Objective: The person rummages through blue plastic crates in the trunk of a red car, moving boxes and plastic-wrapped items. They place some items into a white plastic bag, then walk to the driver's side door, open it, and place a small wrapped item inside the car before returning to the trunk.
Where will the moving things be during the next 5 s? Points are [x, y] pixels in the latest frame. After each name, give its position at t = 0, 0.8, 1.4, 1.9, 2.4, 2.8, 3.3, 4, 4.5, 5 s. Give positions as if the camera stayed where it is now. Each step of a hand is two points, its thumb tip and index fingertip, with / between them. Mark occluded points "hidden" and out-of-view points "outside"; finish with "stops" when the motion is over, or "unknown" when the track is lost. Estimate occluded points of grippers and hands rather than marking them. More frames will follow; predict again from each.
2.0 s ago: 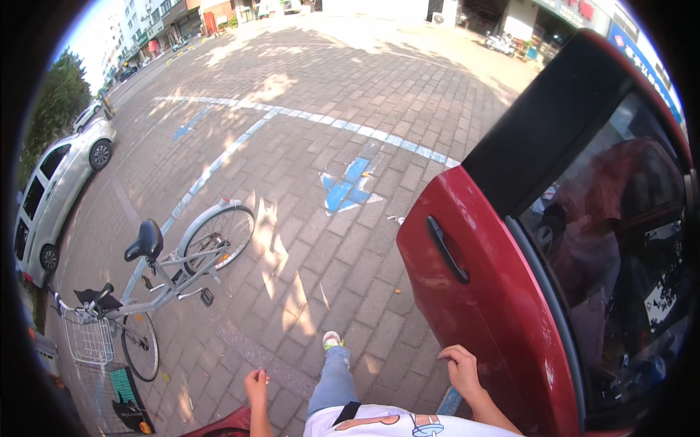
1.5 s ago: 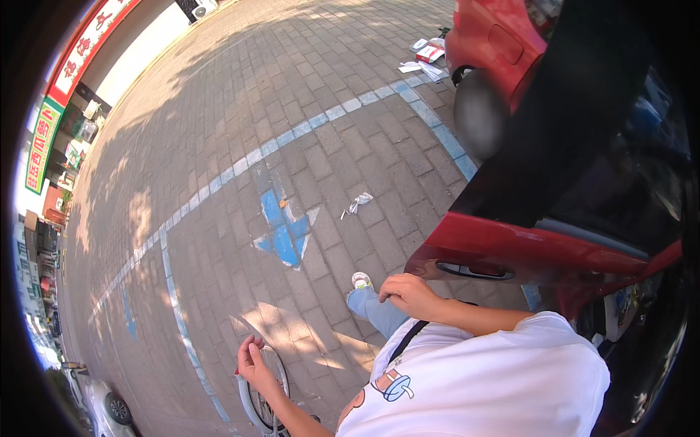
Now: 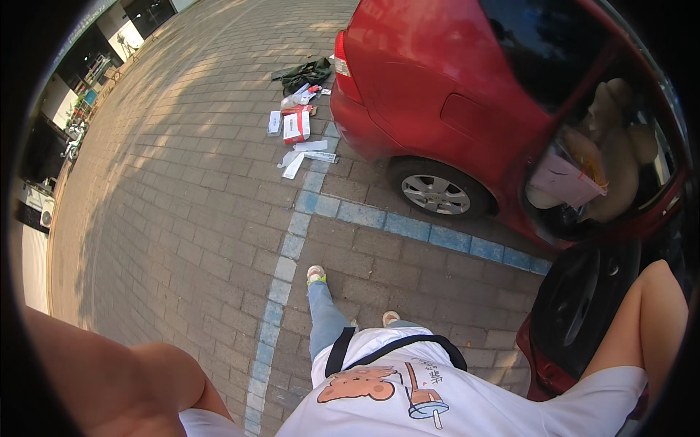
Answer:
left hand: [199, 432]/[77, 376] outside outside outside [227, 4]/outside [236, 8]/[237, 5] outside [414, 20]/[413, 28] [420, 37]/[426, 40] [469, 30]/[472, 32]
right hand: [682, 213]/[683, 183] [576, 119]/[582, 120] outside [314, 7]/[318, 9] [278, 13]/[280, 13] [301, 5]/[303, 6] [377, 17]/[380, 17] [403, 22]/[405, 22] [422, 37]/[429, 39] [463, 37]/[468, 40]

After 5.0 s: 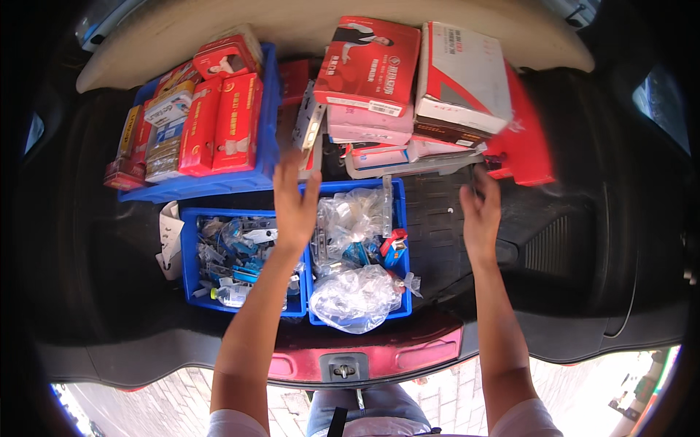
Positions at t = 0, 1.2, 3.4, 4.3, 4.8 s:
metal lock body with a wide silver faceplate: [310, 122] [301, 101] [305, 141] [269, 119] [269, 119]
metal lock body with a narrow steel faceplate: [386, 204] [386, 204] [386, 204] [350, 234] [293, 129]
left hand: [312, 177]/[304, 161] [301, 129]/[289, 128] [315, 100]/[294, 85] [238, 348]/[223, 355] [241, 345]/[221, 353]
right hand: [454, 190]/[469, 171] [456, 106]/[469, 88] [463, 112]/[474, 99] [345, 240]/[355, 241] [274, 150]/[297, 133]

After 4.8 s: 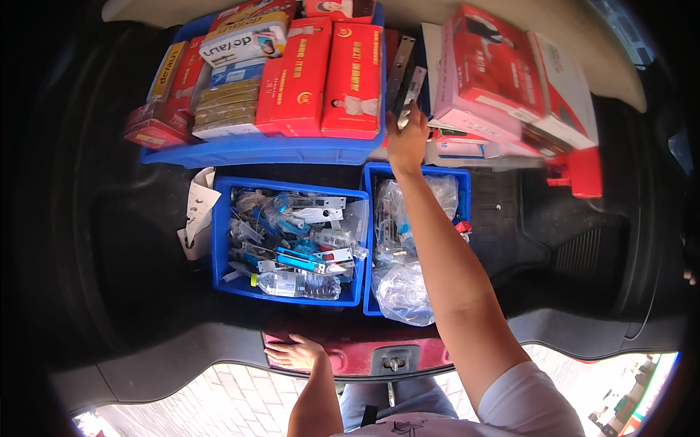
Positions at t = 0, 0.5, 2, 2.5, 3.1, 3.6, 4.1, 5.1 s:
metal lock body with a narrow steel faceplate: [412, 96] [394, 101] hidden [444, 179] stops
left hand: [289, 335]/[265, 345] [288, 333]/[263, 343] [399, 319]/[403, 302] [325, 412]/[325, 404] [300, 433]/[299, 428] [305, 436]/[302, 432] outside/[327, 433] [228, 339]/[226, 330]
right hand: [386, 114]/[414, 102] [396, 114]/[402, 96] outside outside outside [437, 436]/[436, 435] outside/[436, 434] outside

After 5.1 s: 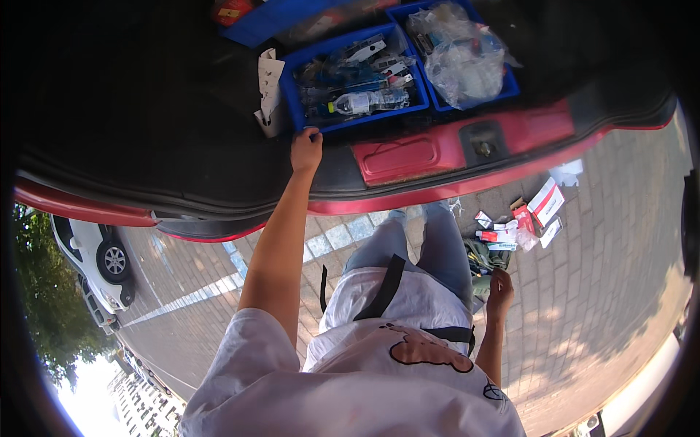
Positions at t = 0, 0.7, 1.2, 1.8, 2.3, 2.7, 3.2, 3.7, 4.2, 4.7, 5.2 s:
blue crate of lock parts with a water bottle: [353, 80] [355, 79] [352, 83] [355, 90] [353, 90] [356, 89] [357, 83] [380, 71] [380, 71] [380, 71] hidden
left hand: [321, 133]/[317, 130] [300, 94]/[291, 100] [301, 105]/[296, 104] [303, 95]/[289, 100] [303, 95]/[289, 98] [302, 95]/[288, 97] [301, 95]/[284, 95] [396, 169]/[394, 144] [404, 186]/[404, 161] [470, 280]/[474, 270] [492, 244]/[492, 236]
right hand: [496, 275]/[497, 268] [422, 99]/[432, 93] [423, 93]/[435, 91] [489, 17]/[493, 17] [477, 26]/[480, 33] [481, 18]/[491, 23] [499, 178]/[502, 174] [427, 321]/[430, 320] [394, 359]/[394, 357] [467, 346]/[467, 344] [487, 279]/[487, 284]

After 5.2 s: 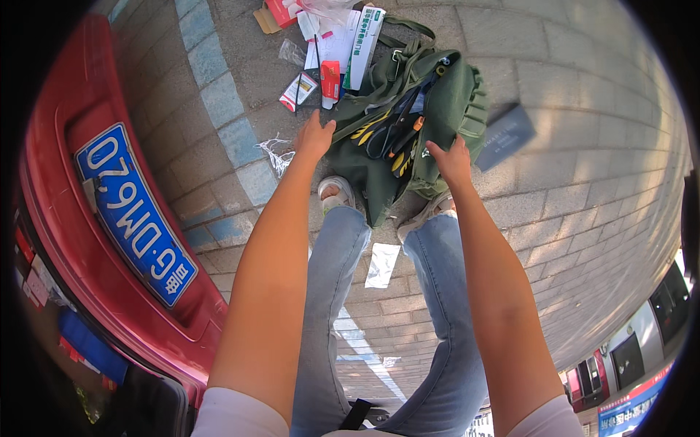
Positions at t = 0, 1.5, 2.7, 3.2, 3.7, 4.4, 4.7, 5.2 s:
green canvas tool bag: [402, 126] [416, 153] [397, 159] [405, 158] [411, 157] [431, 123] stops
white plastic bag with a blue box inside: hidden [462, 126] [402, 127] [404, 118] [445, 118] [451, 199] [386, 346] hidden
left hand: [333, 121]/[319, 114] [374, 135]/[384, 146] [318, 113]/[331, 116] [311, 129]/[322, 133] [315, 125]/[323, 135] [431, 218]/[399, 171] [361, 323]/[371, 294] unknown
right hand: [435, 143]/[457, 138] [488, 125]/[509, 108] [394, 100]/[383, 82] [439, 88]/[439, 93] [501, 108]/[502, 108] [463, 316]/[464, 306] outside unknown

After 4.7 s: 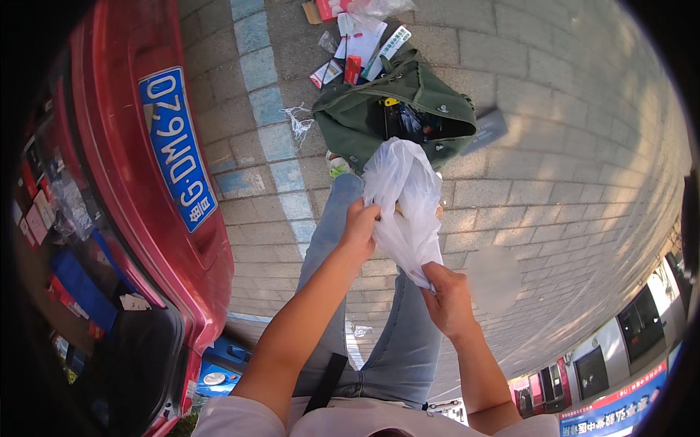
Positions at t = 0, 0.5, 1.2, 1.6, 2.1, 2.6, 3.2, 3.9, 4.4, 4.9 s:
white plastic bag with a blue box inside: [404, 205] outside [118, 329] [127, 307] [127, 291] [108, 320] [113, 272] [129, 261] [114, 278] [112, 273]
brass lock cylinders with keys and tag: hidden hidden hidden [112, 325] [112, 314] [91, 339] [94, 308] [85, 304] [77, 301] hidden
left hand: [382, 205]/[388, 193] outside [121, 349]/[116, 339] [120, 337]/[118, 328] [125, 327]/[125, 318] [109, 357]/[103, 347] [107, 327]/[105, 316] [111, 325]/[110, 317] [104, 325]/[106, 318] [62, 275]/[59, 272]
right hand: [422, 290]/[427, 278] outside [121, 375]/[116, 369] [112, 331]/[106, 313] [107, 313]/[100, 300] [84, 334]/[84, 333] [97, 288]/[97, 288] [119, 267]/[119, 267] [77, 304]/[74, 300] unknown

